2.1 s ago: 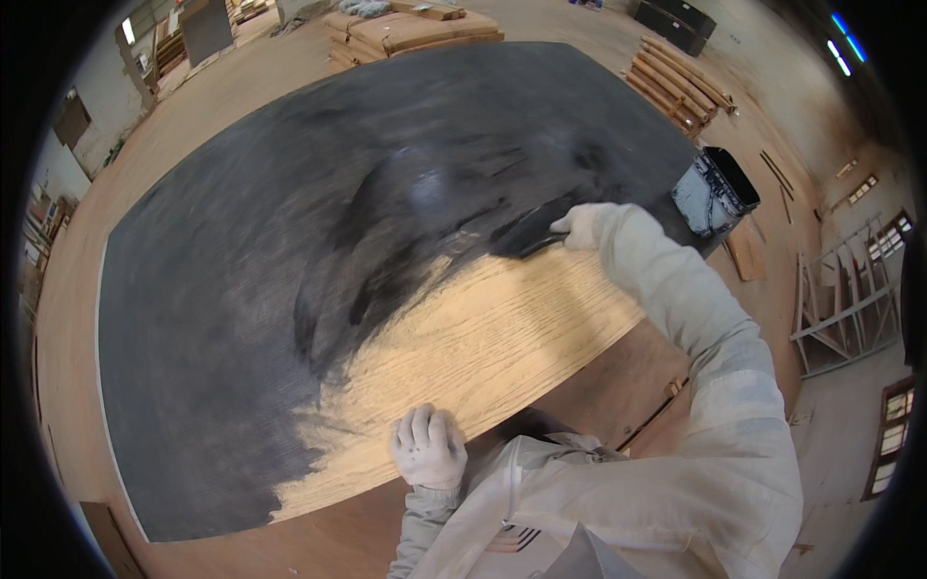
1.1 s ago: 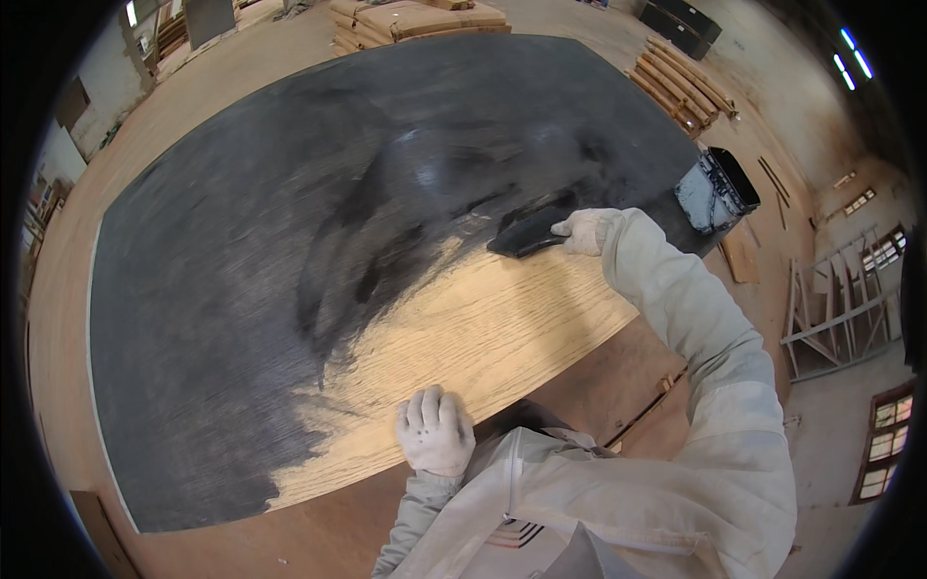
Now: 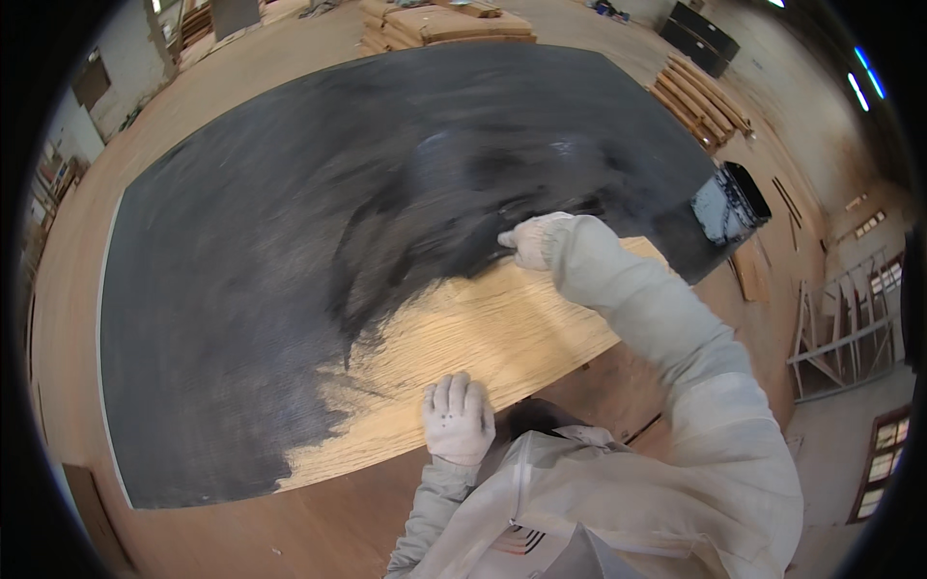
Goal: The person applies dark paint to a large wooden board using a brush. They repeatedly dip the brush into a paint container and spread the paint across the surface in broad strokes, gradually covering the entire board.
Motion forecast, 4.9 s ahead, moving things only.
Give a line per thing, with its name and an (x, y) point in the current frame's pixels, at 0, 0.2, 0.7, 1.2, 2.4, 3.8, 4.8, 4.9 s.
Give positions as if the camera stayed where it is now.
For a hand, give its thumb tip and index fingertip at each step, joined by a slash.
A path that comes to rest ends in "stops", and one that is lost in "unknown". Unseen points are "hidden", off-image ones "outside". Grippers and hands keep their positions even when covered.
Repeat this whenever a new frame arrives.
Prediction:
wide black paint brush: (482, 252) (445, 276) (634, 255) (765, 179) hidden (617, 294) (622, 287) (616, 296)
left hand: (482, 401)/(478, 383) (476, 398)/(476, 385) (468, 385)/(463, 378) (575, 337)/(565, 327) (569, 334)/(559, 324) (501, 473)/(498, 466) (443, 533)/(447, 533) (444, 530)/(449, 530)
right hand: (517, 258)/(502, 240) (486, 282)/(481, 277) (667, 262)/(649, 254) (782, 202)/(782, 189) (734, 196)/(728, 191) (646, 313)/(644, 288) (646, 300)/(639, 289) (639, 317)/(632, 303)

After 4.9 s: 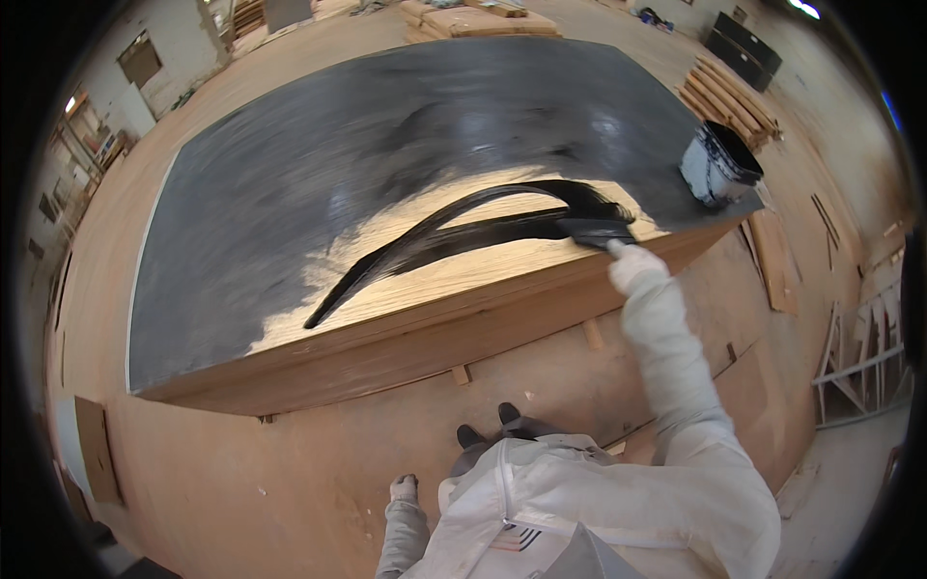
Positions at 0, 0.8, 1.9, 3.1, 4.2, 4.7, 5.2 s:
wide black paint brush: (597, 233) (633, 202) (605, 193) (512, 198) (375, 282) (359, 264) (415, 282)
left hand: (413, 469)/(419, 472) (441, 475)/(438, 476) (424, 461)/(425, 462) (394, 474)/(397, 476) (395, 476)/(400, 478) (390, 468)/(394, 469) (393, 476)/(397, 477)
right hand: (618, 253)/(615, 245) (651, 219)/(646, 207) (620, 216)/(613, 203) (535, 223)/(535, 208) (412, 292)/(414, 279) (388, 276)/(386, 258) (454, 308)/(447, 285)

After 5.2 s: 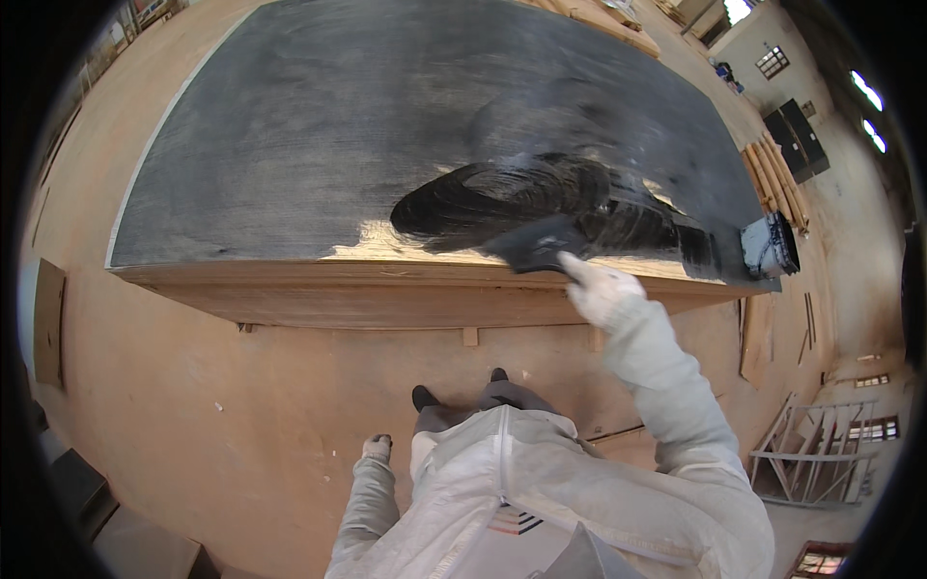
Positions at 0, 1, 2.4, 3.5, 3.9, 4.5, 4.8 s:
wide black paint brush: (536, 246) (564, 214) (356, 226) (516, 249) (559, 234) (678, 260) (656, 258)
left hand: (387, 433)/(390, 434) (440, 423)/(440, 424) (489, 469)/(490, 467) (537, 471)/(535, 470) (536, 469)/(536, 467) (581, 452)/(581, 451) (577, 437)/(576, 437)
right hand: (574, 284)/(565, 259) (603, 196)/(581, 185) (369, 181)/(348, 188) (533, 200)/(505, 207) (582, 201)/(564, 187) (697, 224)/(676, 233) (667, 235)/(658, 219)

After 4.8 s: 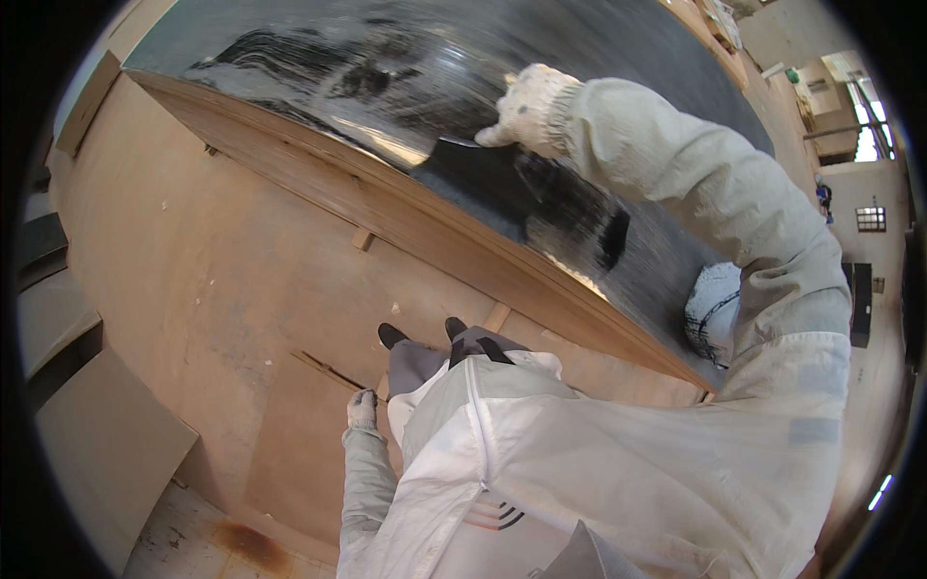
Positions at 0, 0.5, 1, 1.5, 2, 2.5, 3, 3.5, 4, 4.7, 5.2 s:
wide black paint brush: (477, 181) (591, 263) (569, 224) (383, 117) (417, 135) (433, 121) (366, 123) (292, 81) (241, 55) (381, 34) (343, 44)
left hand: (369, 390)/(372, 389) (402, 405)/(401, 405) (387, 386)/(390, 387) (372, 418)/(377, 418) (360, 400)/(364, 400) (355, 409)/(360, 410) (339, 394)/(343, 394) (308, 364)/(313, 366) (281, 328)/(286, 332) (223, 178)/(233, 175) (299, 106)/(323, 66)
right hand: (501, 148)/(512, 133) (644, 226)/(610, 226) (617, 195)/(580, 185) (391, 79)/(407, 61) (437, 95)/(446, 83) (471, 65)/(440, 81) (384, 79)/(377, 77) (296, 46)/(304, 36) (257, 24)/(255, 26) (377, 75)/(406, 40) (302, 71)/(328, 74)

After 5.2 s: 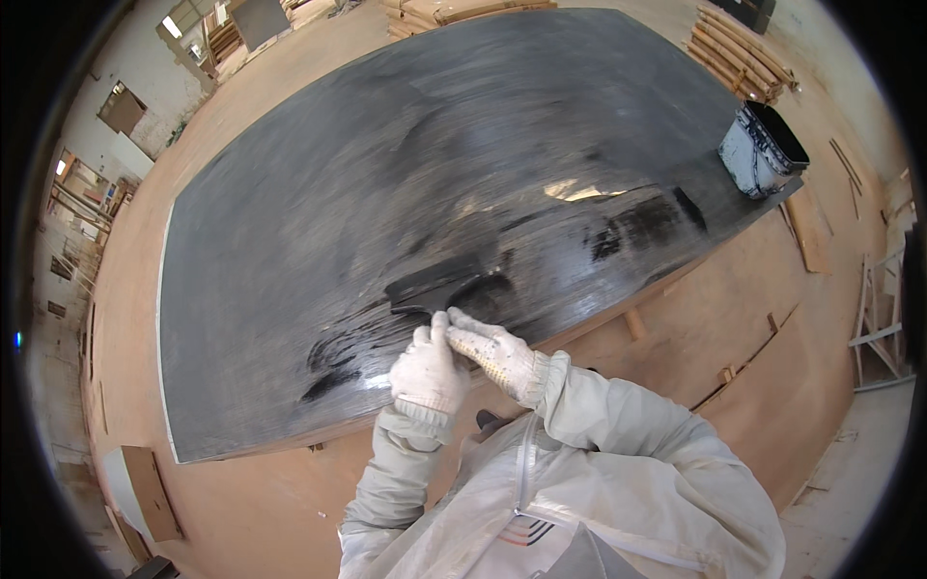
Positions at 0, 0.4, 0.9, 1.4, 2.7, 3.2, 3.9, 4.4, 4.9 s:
wide black paint brush: (435, 285) (436, 288) (483, 288) (591, 204) (609, 199) (522, 183) (487, 222) (489, 200) (448, 207)
left hand: (461, 355)/(438, 314) (439, 360)/(433, 338) (491, 341)/(469, 316) (585, 229)/(567, 216) (588, 204)/(576, 199) (500, 194)/(492, 190) (462, 243)/(452, 237) (461, 214)/(453, 207) (432, 211)/(416, 211)
right hand: (450, 334)/(445, 315) (649, 349)/(617, 335) (705, 329)/(687, 322) (710, 320)/(696, 311) (688, 347)/(681, 338) (687, 347)/(680, 339) (683, 343)/(677, 337) (678, 347)/(672, 340) (684, 351)/(678, 344)

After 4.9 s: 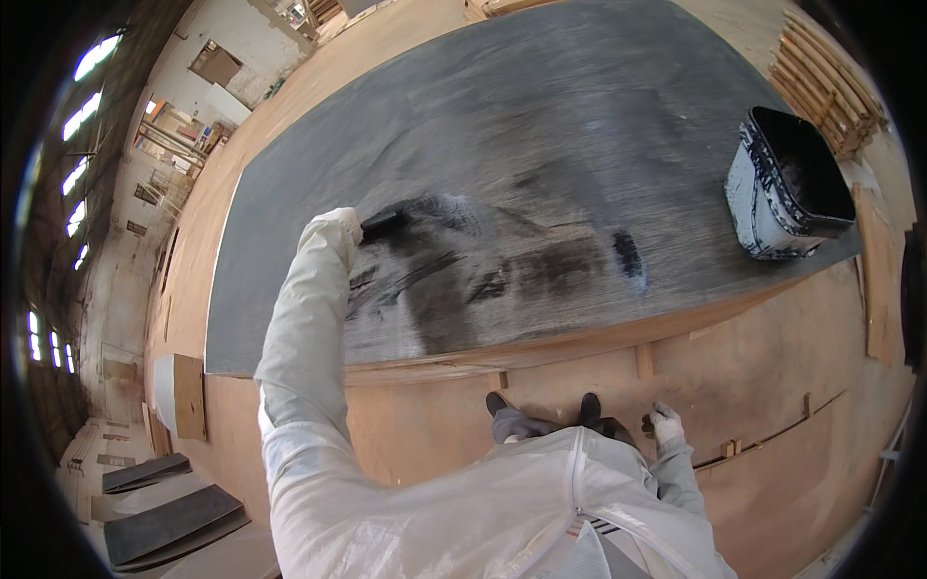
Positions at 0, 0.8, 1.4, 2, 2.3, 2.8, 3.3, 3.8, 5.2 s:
wide black paint brush: (382, 226) (496, 278) (608, 256) (484, 193) (446, 210) (387, 240) (314, 304) (316, 290) (363, 316)
left hand: (362, 231)/(358, 227) (461, 297)/(462, 292) (585, 287)/(576, 286) (463, 211)/(458, 203) (465, 218)/(460, 209) (414, 270)/(414, 266) (298, 326)/(298, 322) (297, 308)/(299, 304) (362, 348)/(356, 343)
right hand: (651, 413)/(651, 402) (643, 403)/(643, 393) (651, 419)/(653, 406) (648, 410)/(647, 400) (639, 396)/(635, 396) (623, 374)/(621, 380) (627, 391)/(626, 385) (627, 374)/(620, 380) (624, 387)/(622, 386)

